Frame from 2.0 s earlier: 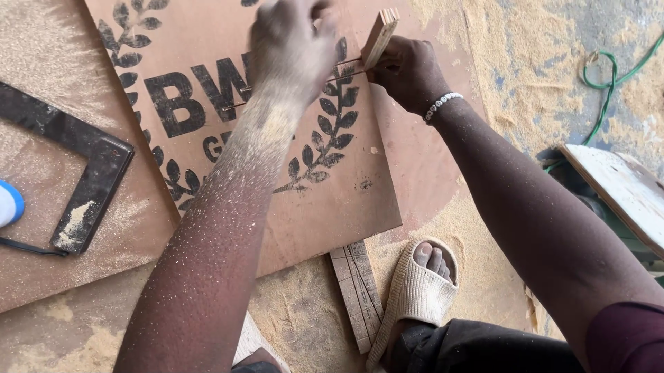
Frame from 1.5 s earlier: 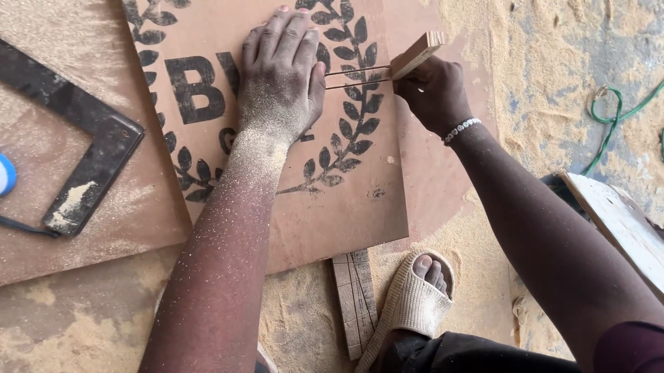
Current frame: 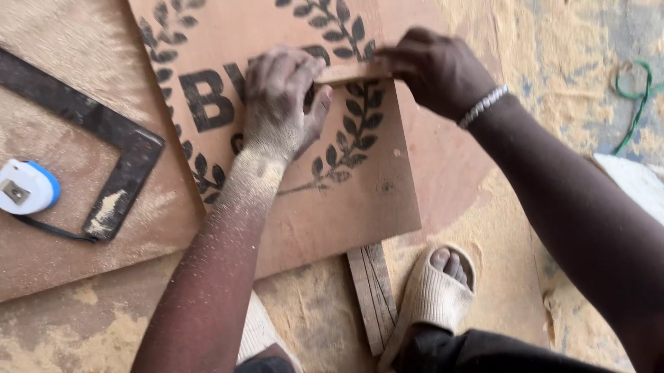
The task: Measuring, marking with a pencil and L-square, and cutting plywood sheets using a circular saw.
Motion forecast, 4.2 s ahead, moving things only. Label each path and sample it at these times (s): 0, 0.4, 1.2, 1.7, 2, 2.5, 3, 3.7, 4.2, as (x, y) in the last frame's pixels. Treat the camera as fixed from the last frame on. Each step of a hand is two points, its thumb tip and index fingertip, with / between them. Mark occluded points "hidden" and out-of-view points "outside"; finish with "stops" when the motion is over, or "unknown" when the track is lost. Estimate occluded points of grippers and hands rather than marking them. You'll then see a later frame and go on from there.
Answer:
small plywood strip: (355, 73) (355, 70) (357, 79) (358, 94) (362, 99) (361, 104) (357, 96) (386, 72) (425, 56)
left hand: (322, 82)/(314, 62) (318, 86)/(307, 68) (266, 16)/(254, 9) outside (251, 3)/outside outside outside (206, 243)/(195, 221) (215, 314)/(213, 284)
right hand: (389, 68)/(378, 56) (382, 65)/(382, 58) (384, 72)/(381, 67) (391, 83)/(387, 85) (396, 89)/(387, 82) (397, 95)/(386, 85) (389, 87)/(383, 85) (399, 83)/(393, 59) (423, 71)/(424, 47)

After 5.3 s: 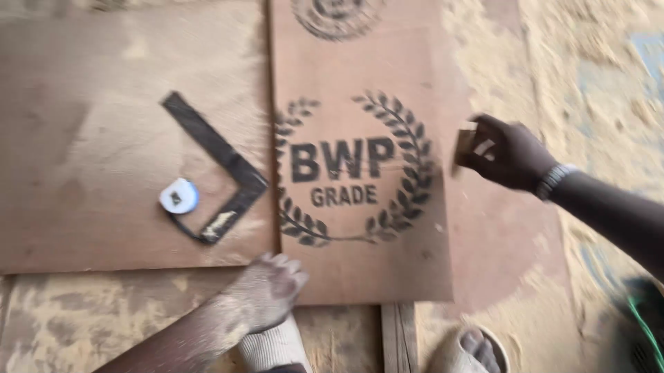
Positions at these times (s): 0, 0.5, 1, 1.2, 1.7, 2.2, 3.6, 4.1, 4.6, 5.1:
small plywood strip: (462, 151) hidden hidden hidden (430, 202) (437, 201) (449, 152) (448, 158) (446, 160) (477, 135)
left hand: (290, 286)/(289, 286) (297, 258)/(306, 245) (255, 268)/(259, 256) (217, 275)/(224, 261) (266, 255)/(275, 244) (265, 261)/(276, 248) (270, 256)/(272, 248) (278, 258)/(278, 247) (282, 257)/(280, 246) (268, 257)/(273, 243)

